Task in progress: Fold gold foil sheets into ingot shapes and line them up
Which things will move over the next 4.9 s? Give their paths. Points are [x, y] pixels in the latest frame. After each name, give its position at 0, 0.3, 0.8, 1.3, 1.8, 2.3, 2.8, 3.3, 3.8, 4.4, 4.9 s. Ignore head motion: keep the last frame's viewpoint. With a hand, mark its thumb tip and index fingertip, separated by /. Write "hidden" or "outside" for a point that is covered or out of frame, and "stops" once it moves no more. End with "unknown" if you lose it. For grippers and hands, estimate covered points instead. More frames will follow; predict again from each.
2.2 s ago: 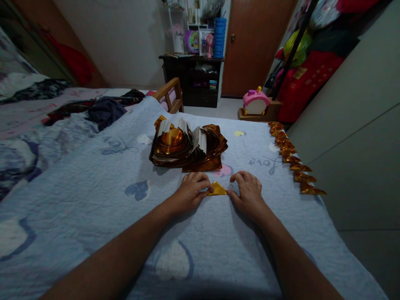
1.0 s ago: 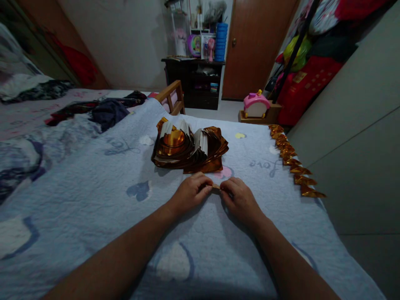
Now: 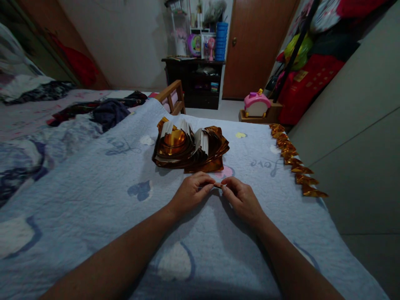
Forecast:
gold foil ingot: [217, 186] [217, 188] [216, 187] [218, 187] [217, 188] [217, 188] [218, 185] [220, 177] [219, 181] [224, 185] [222, 188]
left hand: [213, 186]/[218, 186] [213, 188]/[218, 185] [210, 182]/[213, 184] [211, 185]/[214, 186] [209, 186]/[214, 187] [210, 186]/[214, 187] [211, 185]/[216, 185] [212, 179]/[212, 175] [213, 177]/[210, 176] [217, 182]/[216, 183] [218, 183]/[213, 188]
right hand: [224, 188]/[220, 189] [222, 187]/[219, 187] [226, 189]/[222, 190] [228, 189]/[225, 190] [226, 189]/[223, 190] [226, 190]/[222, 187] [228, 188]/[225, 191] [234, 184]/[230, 188] [228, 189]/[230, 180] [233, 186]/[234, 187] [229, 187]/[231, 190]

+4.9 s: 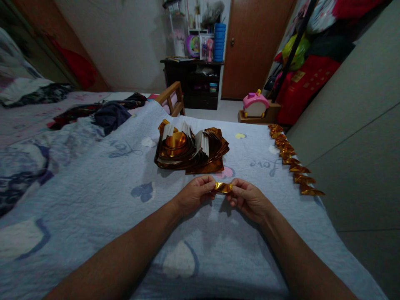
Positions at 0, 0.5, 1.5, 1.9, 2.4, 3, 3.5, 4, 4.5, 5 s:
gold foil ingot: [223, 188] [222, 188] [221, 187] [222, 187] [222, 187] [224, 185] [224, 185] [247, 180] [301, 194] [310, 202]
left hand: [218, 184]/[214, 189] [217, 181]/[212, 187] [217, 181]/[211, 186] [217, 185]/[212, 187] [216, 185]/[212, 186] [216, 193]/[220, 197] [214, 192]/[223, 195] [214, 190]/[221, 180] [214, 191]/[221, 184] [213, 191]/[219, 184]
right hand: [230, 187]/[231, 190] [229, 188]/[231, 188] [228, 188]/[230, 188] [229, 187]/[231, 187] [229, 187]/[231, 187] [231, 178]/[231, 180] [230, 181]/[232, 184] [257, 176]/[259, 180] [316, 196]/[316, 200] [326, 207]/[326, 208]

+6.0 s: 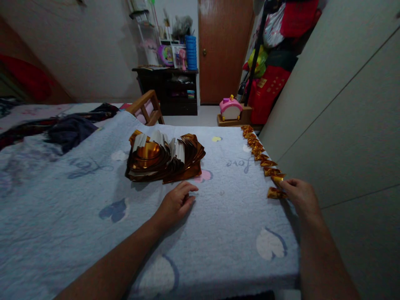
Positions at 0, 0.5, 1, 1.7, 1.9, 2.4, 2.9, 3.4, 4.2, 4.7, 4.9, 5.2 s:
gold foil ingot: [276, 193] [276, 193] [276, 193] [275, 184] stops
left hand: [193, 198]/[198, 192] [193, 198]/[198, 193] [193, 198]/[198, 194] [193, 199]/[199, 194] [193, 199]/[199, 194] [193, 198]/[199, 195] [187, 191]/[193, 188] [178, 183]/[182, 182] [163, 170]/[159, 158] [154, 147]/[154, 145] [154, 141]/[154, 142] [157, 143]/[154, 145]
right hand: [277, 180]/[280, 188] [280, 179]/[285, 185] [281, 181]/[280, 184] [283, 182]/[279, 184] [284, 179]/[280, 180] [281, 180]/[279, 179] [214, 199]/[211, 197] [208, 186]/[205, 185] stops

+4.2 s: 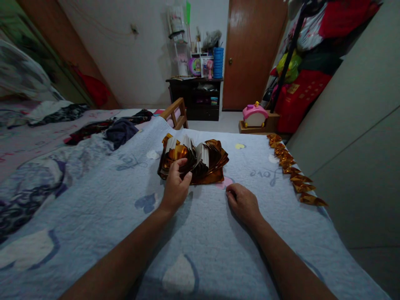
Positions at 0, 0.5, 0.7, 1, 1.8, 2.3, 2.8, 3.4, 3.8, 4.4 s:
single gold foil sheet: hidden hidden hidden hidden hidden hidden [208, 181] [208, 187] [209, 186] [220, 183]
small bunch of curled gold foil sheets: hidden hidden hidden hidden [178, 154] [178, 161] [179, 170] [182, 173] [188, 175] [189, 190]
left hand: [190, 172]/[187, 161] [184, 150]/[184, 148] [183, 144]/[183, 146] [185, 146]/[182, 147] [187, 158]/[184, 163] [204, 176]/[200, 180] [209, 187]/[210, 188] [195, 190]/[196, 190] [183, 168]/[195, 161] [186, 176]/[185, 175]

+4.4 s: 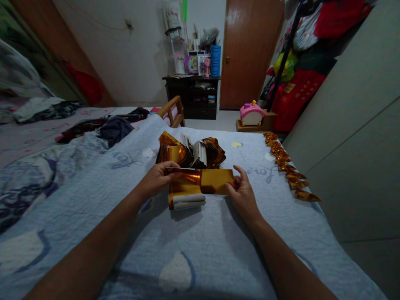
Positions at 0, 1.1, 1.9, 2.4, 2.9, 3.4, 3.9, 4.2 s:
single gold foil sheet: [217, 181] [225, 180] [241, 188] [236, 186] [232, 184] [228, 181] [229, 185] [228, 185]
small bunch of curled gold foil sheets: [186, 188] [197, 185] [200, 180] [205, 176] [190, 190] [176, 196] [180, 194] [179, 193]
left hand: [182, 174]/[182, 172] [193, 172]/[193, 166] [193, 169]/[196, 164] [198, 163]/[199, 159] [194, 176]/[195, 173] [179, 181]/[178, 181] [171, 212]/[185, 194] [165, 204]/[177, 204]
right hand: [226, 184]/[232, 168] [238, 183]/[233, 180] [242, 180]/[240, 178] unknown

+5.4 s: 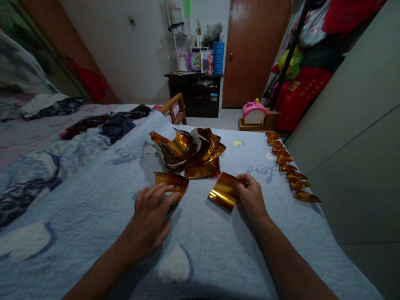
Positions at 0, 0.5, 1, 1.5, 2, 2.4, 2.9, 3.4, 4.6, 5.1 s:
left hand: [166, 216]/[180, 197] [228, 193]/[217, 174] [214, 189]/[215, 185] [223, 204]/[223, 189] [218, 189]/[210, 191] [217, 188]/[211, 189] [218, 187]/[214, 188] [218, 187]/[214, 190] [218, 187]/[213, 182] [217, 186]/[214, 184]
right hand: [235, 181]/[235, 181] [229, 189]/[233, 186] [228, 195]/[225, 176] [230, 199]/[224, 196] [228, 192]/[221, 192] [226, 188]/[229, 181] [228, 186]/[227, 188] stops

